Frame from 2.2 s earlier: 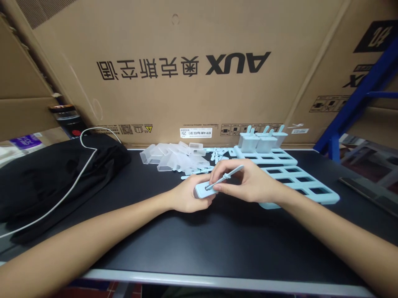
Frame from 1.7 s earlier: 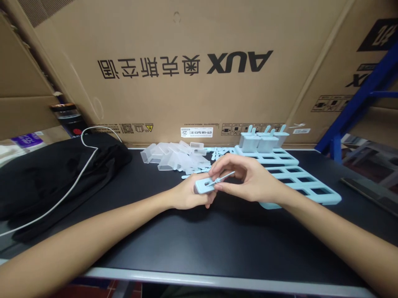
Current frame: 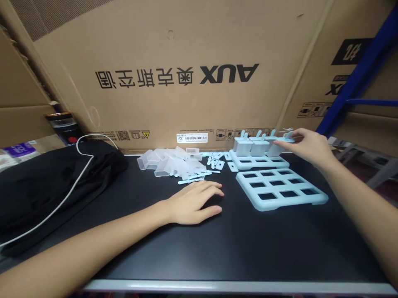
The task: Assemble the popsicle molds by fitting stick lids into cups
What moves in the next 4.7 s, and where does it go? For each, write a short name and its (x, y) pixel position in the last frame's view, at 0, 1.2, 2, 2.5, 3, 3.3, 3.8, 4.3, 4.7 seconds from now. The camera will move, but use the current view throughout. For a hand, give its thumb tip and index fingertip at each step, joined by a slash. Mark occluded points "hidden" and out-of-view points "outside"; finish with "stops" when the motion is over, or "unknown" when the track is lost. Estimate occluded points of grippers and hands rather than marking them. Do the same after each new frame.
translucent popsicle cup: (193, 153) (193, 153) (193, 153) (193, 153) (193, 153) (198, 156) (213, 185) (218, 218) (215, 219)
light blue slotted lid: (220, 166) (220, 166) (220, 166) hidden hidden hidden hidden (221, 172) (222, 178)
light blue mold rack: (280, 188) (281, 181) stops
left hand: (221, 210)/(224, 197) (261, 203)/(268, 191) (253, 202)/(258, 188) unknown
right hand: (276, 143)/(289, 139) (274, 142)/(279, 143) (281, 134)/(287, 135) (223, 167)/(222, 167) (205, 168)/(207, 165) (209, 157)/(210, 160) (221, 177)/(222, 180) (226, 177)/(223, 174) (225, 182)/(222, 182)

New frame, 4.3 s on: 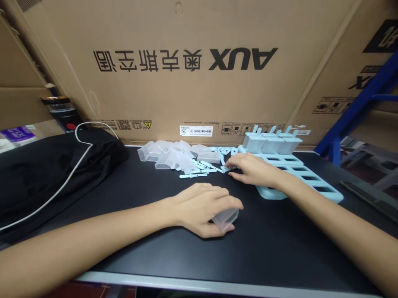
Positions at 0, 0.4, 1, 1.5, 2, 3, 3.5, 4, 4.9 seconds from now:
translucent popsicle cup: (224, 218) (220, 218) (212, 184) (214, 185) (214, 203) (213, 188) (218, 181) (217, 182) (222, 184)
light blue slotted lid: (226, 168) (227, 175) (238, 163) (219, 184) (219, 201) (222, 184) (228, 173) (232, 181) (232, 175)
light blue popsicle stick: hidden hidden (224, 160) (224, 160) (224, 160) (249, 150) (252, 159) (245, 169) (238, 170)
left hand: (232, 231)/(240, 209) (238, 242)/(232, 209) (230, 198)/(220, 163) (232, 204)/(225, 167) (222, 207)/(223, 193) (227, 202)/(212, 182) (214, 187)/(216, 180) (216, 188)/(217, 179) (226, 193)/(212, 185)
right hand: (231, 173)/(228, 171) (230, 179)/(227, 178) (238, 165)/(238, 157) (217, 184)/(225, 193) (236, 165)/(230, 168) (251, 149)/(249, 149) (259, 160)/(260, 158) (265, 164)/(260, 165) (232, 188)/(225, 173)

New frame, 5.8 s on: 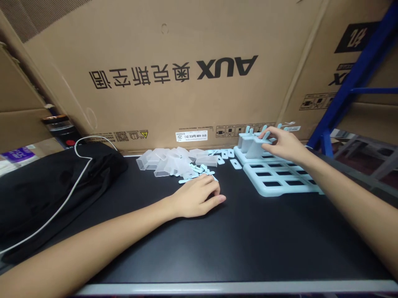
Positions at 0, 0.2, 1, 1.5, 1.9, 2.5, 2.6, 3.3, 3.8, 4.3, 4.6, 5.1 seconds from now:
light blue popsicle stick: (266, 135) (260, 136) stops
translucent popsicle cup: (206, 161) (206, 161) (206, 161) (206, 161) (206, 161) (216, 160) (220, 155) (213, 189) (219, 202) (215, 201) (211, 187) (208, 184)
light blue slotted lid: (236, 164) (236, 164) (236, 164) (236, 164) (236, 164) (236, 164) (236, 164) (235, 164) (236, 171) (234, 173) (235, 167) (214, 183)
left hand: (224, 198)/(216, 199) (224, 199)/(216, 198) (223, 199)/(217, 198) (223, 198)/(216, 198) (222, 199)/(216, 198) (221, 194)/(218, 190) (218, 186)/(215, 178) (216, 196)/(219, 181) (213, 208)/(226, 201) (230, 226)/(227, 194) (228, 204)/(218, 178) (225, 199)/(212, 170)
right hand: (263, 146)/(260, 140) (255, 142)/(258, 143) (253, 142)/(256, 143) (243, 151)/(241, 150) (219, 171)/(212, 166) (226, 154)/(222, 153) (230, 151)/(231, 149) (230, 168)/(228, 164) (231, 173)/(233, 171) (236, 175)/(232, 172) (231, 163)/(232, 158) (217, 180)/(218, 171)

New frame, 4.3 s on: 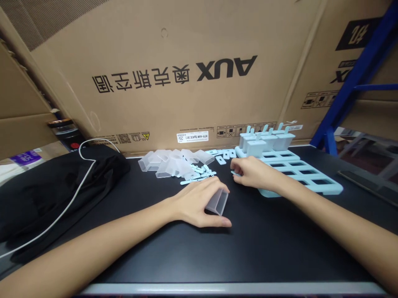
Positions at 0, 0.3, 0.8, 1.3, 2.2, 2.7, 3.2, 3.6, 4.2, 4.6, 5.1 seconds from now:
translucent popsicle cup: (216, 201) (212, 187) (209, 185) (213, 199) (215, 205) (212, 195) (208, 187) stops
light blue slotted lid: (235, 173) (236, 168) (215, 183) (220, 197) (221, 205) (219, 195) (214, 184) stops
light blue popsicle stick: (212, 173) (212, 173) (212, 173) (212, 173) (221, 172) (235, 162) (237, 170) (228, 178) (224, 177) (221, 178) (219, 181)
left hand: (232, 226)/(228, 194) (230, 205)/(219, 179) (227, 199)/(213, 170) (223, 211)/(225, 186) (225, 217)/(225, 196) (228, 212)/(223, 187) (222, 196)/(216, 177) (224, 193)/(218, 176) (221, 191)/(214, 173) (222, 189)/(214, 174) (219, 192)/(214, 177)
right hand: (237, 175)/(233, 172) (232, 163)/(232, 158) (218, 181)/(219, 171) (222, 178)/(213, 173) (226, 177)/(229, 176) (234, 171)/(233, 170) (228, 179)/(232, 173) (218, 184)/(221, 181) (224, 179)/(221, 170) (218, 180)/(217, 170) (218, 189)/(218, 181)

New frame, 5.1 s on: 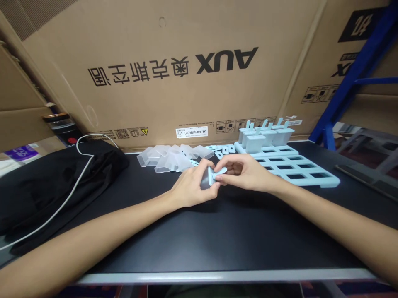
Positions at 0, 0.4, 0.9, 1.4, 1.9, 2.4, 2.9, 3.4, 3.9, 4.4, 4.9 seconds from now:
translucent popsicle cup: (205, 179) (204, 189) (207, 183) (209, 176) stops
light blue slotted lid: (211, 176) (212, 173) (211, 165) (214, 167) (214, 161) stops
light blue popsicle stick: (219, 173) (214, 164) (214, 157) (217, 158) (215, 154) stops
left hand: (219, 186)/(213, 171) (209, 166)/(217, 171) (217, 172)/(213, 161) (219, 176)/(210, 162) (213, 167)/(211, 161) (213, 166)/(211, 158) (214, 169)/(207, 160) (214, 169)/(208, 157) (214, 169)/(208, 159) stops
right hand: (218, 181)/(217, 174) (219, 179)/(215, 170) (224, 169)/(219, 170) (216, 172)/(218, 172) (219, 169)/(219, 165) (220, 167)/(220, 161) (220, 166)/(218, 161) stops

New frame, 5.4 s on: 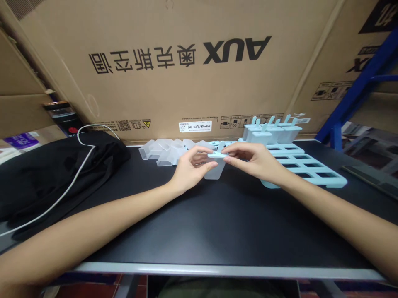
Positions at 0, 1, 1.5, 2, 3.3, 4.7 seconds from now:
translucent popsicle cup: (215, 168) (209, 172) (214, 169) (217, 170) (280, 141) (279, 141)
light blue slotted lid: (218, 155) (212, 155) (216, 159) (218, 160) (287, 130) (283, 131)
light blue popsicle stick: (220, 147) (218, 149) (218, 153) (219, 151) (293, 123) (286, 125)
left hand: (219, 164)/(212, 154) (212, 153)/(210, 153) (219, 164)/(210, 163) (219, 168)/(213, 164) (217, 176)/(218, 175) (215, 177)/(215, 176)
right hand: (225, 160)/(221, 155) (213, 172)/(220, 161) (224, 172)/(222, 136) (229, 164)/(222, 161) (294, 137)/(291, 131) (232, 159)/(227, 157)

